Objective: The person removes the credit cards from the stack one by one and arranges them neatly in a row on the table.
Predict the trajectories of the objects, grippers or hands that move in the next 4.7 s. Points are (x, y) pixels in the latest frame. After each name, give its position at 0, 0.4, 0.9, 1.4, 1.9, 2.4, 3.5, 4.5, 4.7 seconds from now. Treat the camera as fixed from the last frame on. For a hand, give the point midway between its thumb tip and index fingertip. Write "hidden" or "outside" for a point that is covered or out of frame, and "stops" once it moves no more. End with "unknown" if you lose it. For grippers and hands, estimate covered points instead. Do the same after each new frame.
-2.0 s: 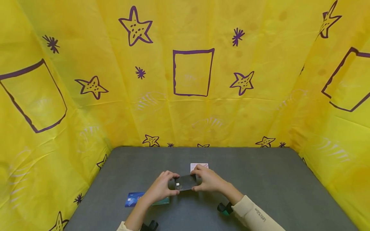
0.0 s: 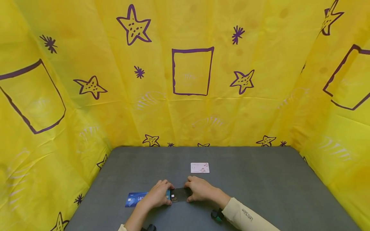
pale pink illustrated card: (200, 167) (200, 167) (200, 167) (200, 167) (200, 167) (200, 168) (200, 167) (198, 160) (197, 157)
left hand: (171, 199) (171, 199) (173, 197) (183, 188) (189, 176) (192, 172) (194, 170) (191, 162) (191, 159)
right hand: (184, 198) (184, 198) (185, 194) (192, 182) (199, 173) (202, 172) (203, 171) (201, 163) (200, 159)

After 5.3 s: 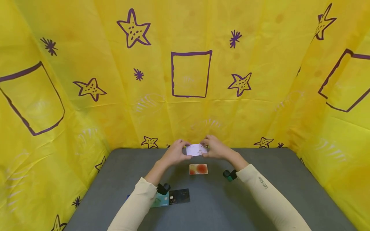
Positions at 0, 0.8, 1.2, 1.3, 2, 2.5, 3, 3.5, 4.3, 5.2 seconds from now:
pale pink illustrated card: (197, 150) (199, 156) (200, 165) (200, 170) (200, 188) (200, 192) (199, 195) stops
left hand: (189, 153) (189, 158) (190, 168) (191, 172) (192, 192) (191, 197) (190, 199) (189, 200) (190, 197) (191, 174)
right hand: (199, 152) (201, 158) (202, 167) (203, 172) (203, 190) (202, 196) (202, 199) (200, 200) (200, 196) (202, 173)

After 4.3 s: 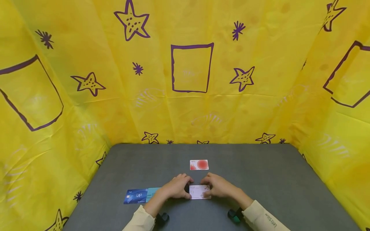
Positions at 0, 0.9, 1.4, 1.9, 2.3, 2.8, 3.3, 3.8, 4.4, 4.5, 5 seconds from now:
card with red circles: (199, 165) (199, 165) (199, 165) (199, 164) (199, 164) (199, 163) (198, 159) (198, 157) (197, 152) (197, 152) (197, 149)
left hand: (190, 193) (191, 170) (192, 167) (192, 166) (192, 167) (192, 165) (191, 162) (191, 159) (189, 155) (189, 154) (189, 151)
right hand: (200, 192) (202, 169) (202, 167) (202, 167) (203, 168) (203, 166) (202, 161) (202, 159) (201, 153) (200, 153) (201, 150)

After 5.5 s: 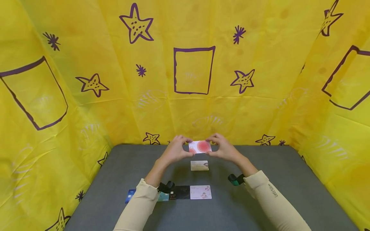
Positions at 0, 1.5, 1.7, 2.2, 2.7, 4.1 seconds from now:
card with red circles: (200, 147) (207, 151) (209, 153) (211, 158) (214, 164) (220, 179)
left hand: (191, 150) (198, 154) (199, 156) (202, 161) (205, 167) (212, 182)
right hand: (204, 149) (211, 153) (213, 155) (216, 160) (219, 166) (225, 182)

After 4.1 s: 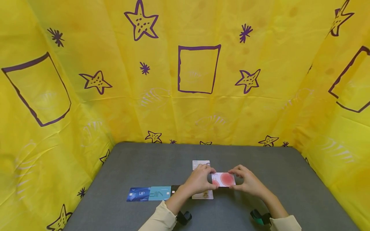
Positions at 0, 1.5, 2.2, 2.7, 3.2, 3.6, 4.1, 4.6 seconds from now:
card with red circles: (223, 180) (225, 190) (225, 192) stops
left hand: (215, 182) (218, 193) (216, 196) (215, 192) (206, 178) (199, 169) (196, 167) (195, 167)
right hand: (228, 183) (230, 192) (228, 196) (228, 192) (227, 183) (222, 176) (213, 170) (206, 168)

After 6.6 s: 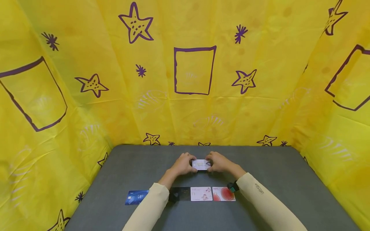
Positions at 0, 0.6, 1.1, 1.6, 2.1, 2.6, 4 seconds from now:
white card with gold lettering: (201, 165) (202, 160) (206, 159) (208, 158) (210, 158) (213, 158) (229, 175)
left hand: (195, 167) (196, 162) (199, 160) (201, 159) (203, 159) (206, 159) (222, 179)
right hand: (205, 167) (206, 163) (209, 161) (212, 160) (215, 160) (218, 161) (233, 177)

